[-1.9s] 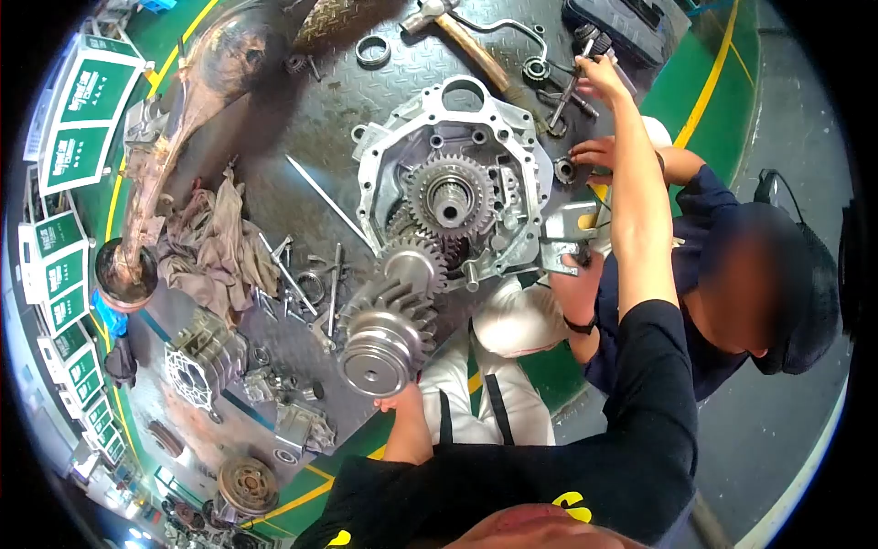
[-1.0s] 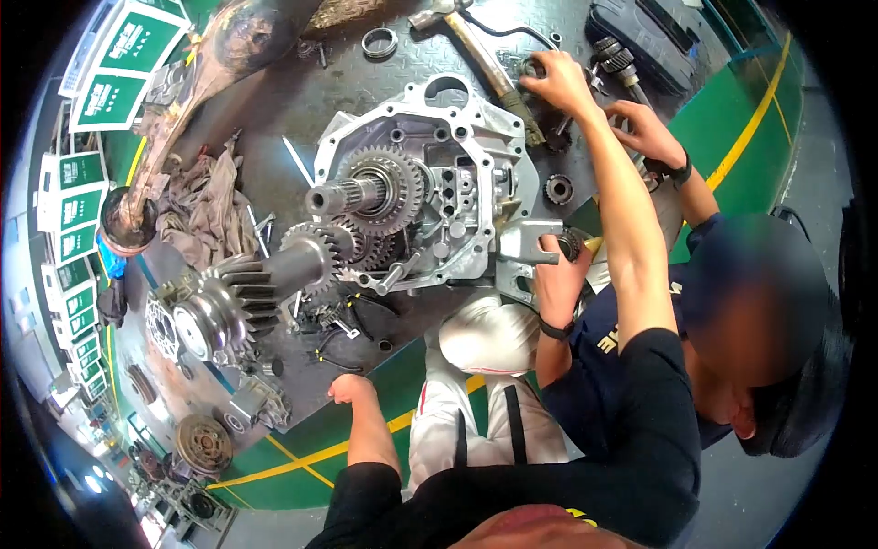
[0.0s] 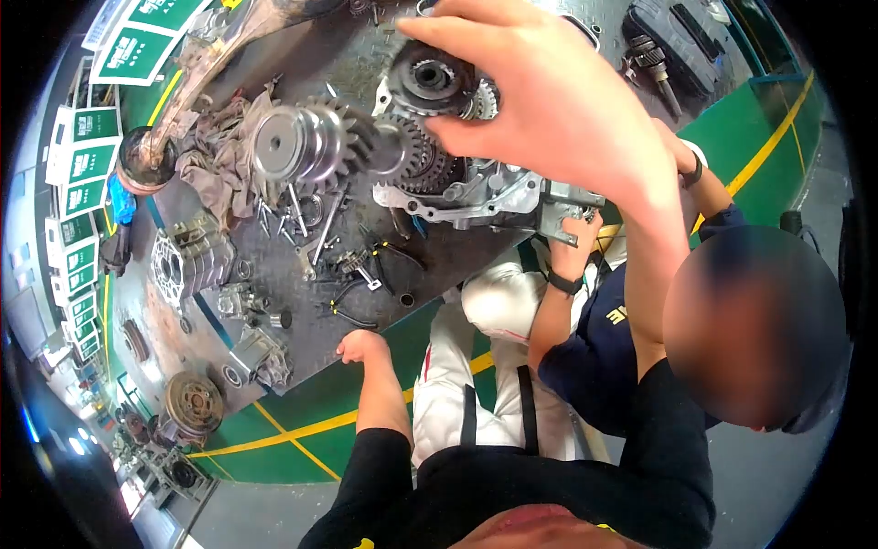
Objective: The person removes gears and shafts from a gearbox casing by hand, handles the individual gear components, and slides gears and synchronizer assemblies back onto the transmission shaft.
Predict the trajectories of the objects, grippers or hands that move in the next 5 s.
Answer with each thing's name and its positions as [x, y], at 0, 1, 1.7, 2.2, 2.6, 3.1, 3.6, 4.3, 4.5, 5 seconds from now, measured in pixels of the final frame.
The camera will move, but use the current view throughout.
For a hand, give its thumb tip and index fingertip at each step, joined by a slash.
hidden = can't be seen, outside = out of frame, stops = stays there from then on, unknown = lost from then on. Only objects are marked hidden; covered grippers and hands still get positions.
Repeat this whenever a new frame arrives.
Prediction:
splined steel synchronizer hub: [431, 78] hidden [451, 69] [454, 52] [446, 67] [440, 86] [425, 101] [463, 61] [454, 91] [455, 85]
left hand: [338, 354]/[350, 354] [333, 349]/[345, 351] [514, 326]/[508, 323] [538, 333]/[528, 319] [529, 325]/[522, 318] stops
right hand: [441, 118]/[422, 18] [431, 135]/[453, 37] [428, 107]/[454, 49] [439, 73]/[440, 48] [433, 98]/[438, 58] [428, 109]/[419, 77] [416, 117]/[410, 107] [458, 72]/[434, 66] [440, 111]/[429, 92] [427, 100]/[433, 79]

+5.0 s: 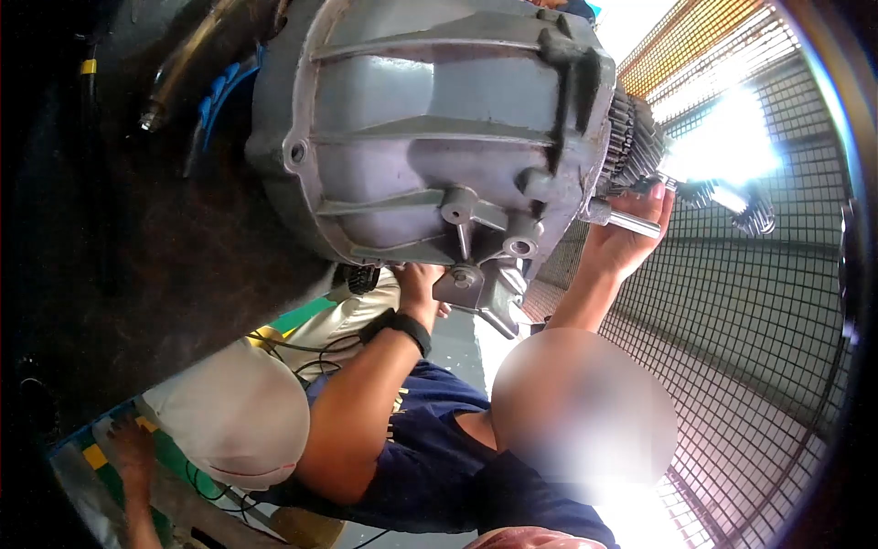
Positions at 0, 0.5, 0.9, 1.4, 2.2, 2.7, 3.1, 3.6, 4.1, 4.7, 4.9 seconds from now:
left hand: [138, 429]/[123, 416] [138, 426]/[123, 411] [139, 426]/[124, 411] [136, 425]/[125, 411] [136, 416]/[126, 402] [143, 422]/[131, 406] [136, 418]/[126, 403] [145, 439]/[128, 415] [140, 435]/[126, 420] [181, 519]/[160, 497] outside
right hand: [664, 184]/[659, 178] [662, 182]/[661, 181] [656, 185]/[651, 182] [654, 194]/[646, 182] [659, 191]/[660, 172] [659, 196]/[653, 179] [659, 201]/[659, 182] [657, 192]/[645, 181] [654, 186]/[650, 181] [632, 192]/[640, 166] [636, 195]/[622, 169]

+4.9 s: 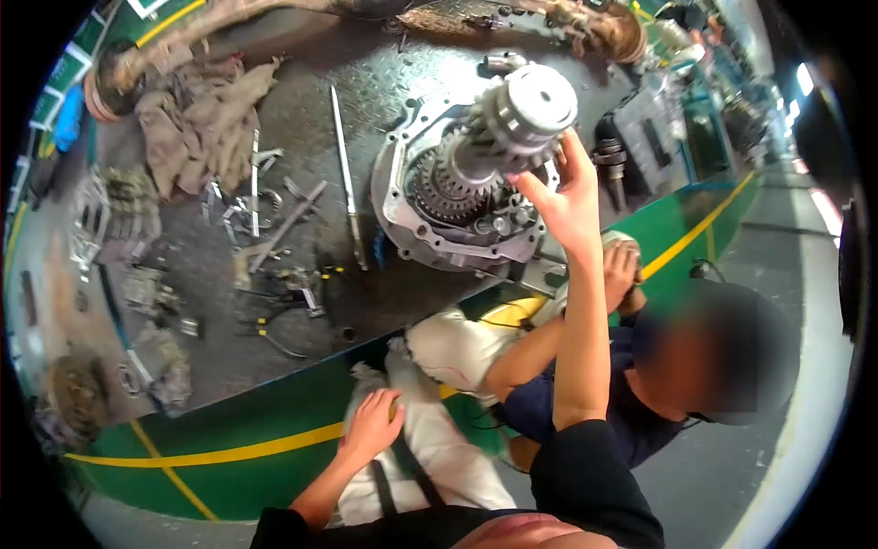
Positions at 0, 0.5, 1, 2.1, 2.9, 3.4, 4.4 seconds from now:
splined steel synchronizer hub: [532, 151] [514, 143] stops
left hand: [400, 406]/[397, 395] [395, 126]/[398, 126] [503, 131]/[484, 129] [503, 136]/[492, 127] [502, 138]/[489, 129] [498, 139]/[489, 128] [503, 133]/[492, 127]
right hand: [507, 176]/[535, 127] [500, 175]/[536, 124] [530, 166]/[547, 150] [530, 163]/[546, 161] [526, 168]/[541, 168] [526, 166]/[541, 169] [524, 169]/[534, 176]

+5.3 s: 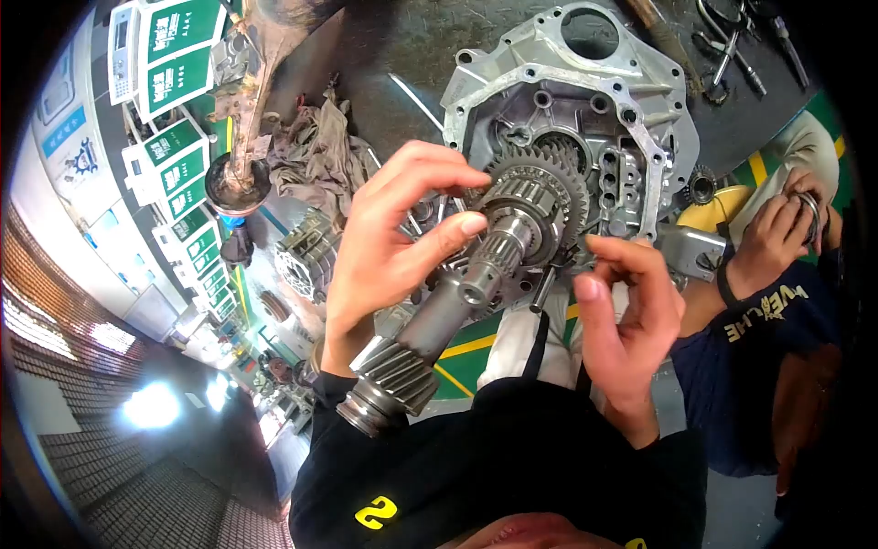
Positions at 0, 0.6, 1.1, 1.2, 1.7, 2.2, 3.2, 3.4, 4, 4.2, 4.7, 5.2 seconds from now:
splined steel synchronizer hub: [523, 215] [533, 228] [534, 233] [534, 226] [519, 231] [521, 230] [531, 225] [532, 217] [525, 229] [529, 224] [518, 227] [518, 226]
left hand: [479, 224]/[477, 183] [467, 231]/[545, 200] [489, 227]/[546, 211] [490, 223]/[551, 204] [494, 241]/[541, 213] [504, 234]/[544, 203] [468, 234]/[523, 231] [475, 239]/[526, 218] [477, 239]/[526, 214] [473, 231]/[516, 198] [471, 211]/[502, 177] [480, 225]/[512, 183]
right hand: [569, 270]/[595, 243] [568, 310]/[582, 285] [573, 284]/[580, 261] [572, 272]/[574, 245] [548, 278]/[556, 243] [541, 281]/[553, 251] [573, 238]/[601, 232] [571, 229]/[602, 223] [539, 262]/[580, 233] [535, 264]/[579, 198] [528, 259]/[535, 176] [528, 263]/[540, 183]

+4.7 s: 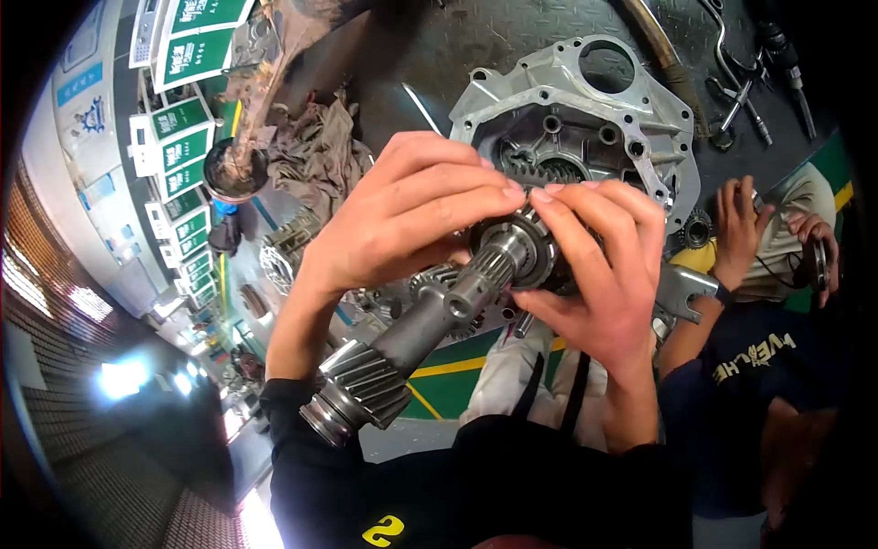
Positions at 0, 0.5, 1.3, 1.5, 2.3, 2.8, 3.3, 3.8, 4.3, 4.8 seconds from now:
splined steel synchronizer hub: [516, 247] [515, 246] [508, 242] [511, 239] [520, 250] [484, 277] [492, 276] [427, 321] [529, 486] [741, 503]
left hand: [468, 225]/[507, 193] [475, 242]/[516, 199] [465, 284]/[507, 188] [467, 277]/[500, 183] [498, 224]/[498, 203] [460, 264]/[460, 227] [468, 258]/[470, 222] [383, 333]/[397, 218] outside/[454, 318] unknown
right hand: [521, 282]/[541, 195] [520, 286]/[546, 203] [497, 281]/[542, 186] [502, 277]/[540, 189] [511, 290]/[551, 201] [507, 276]/[531, 219] [530, 299]/[560, 233] [553, 298]/[591, 241] [718, 335]/[540, 365] [571, 390]/[614, 289]

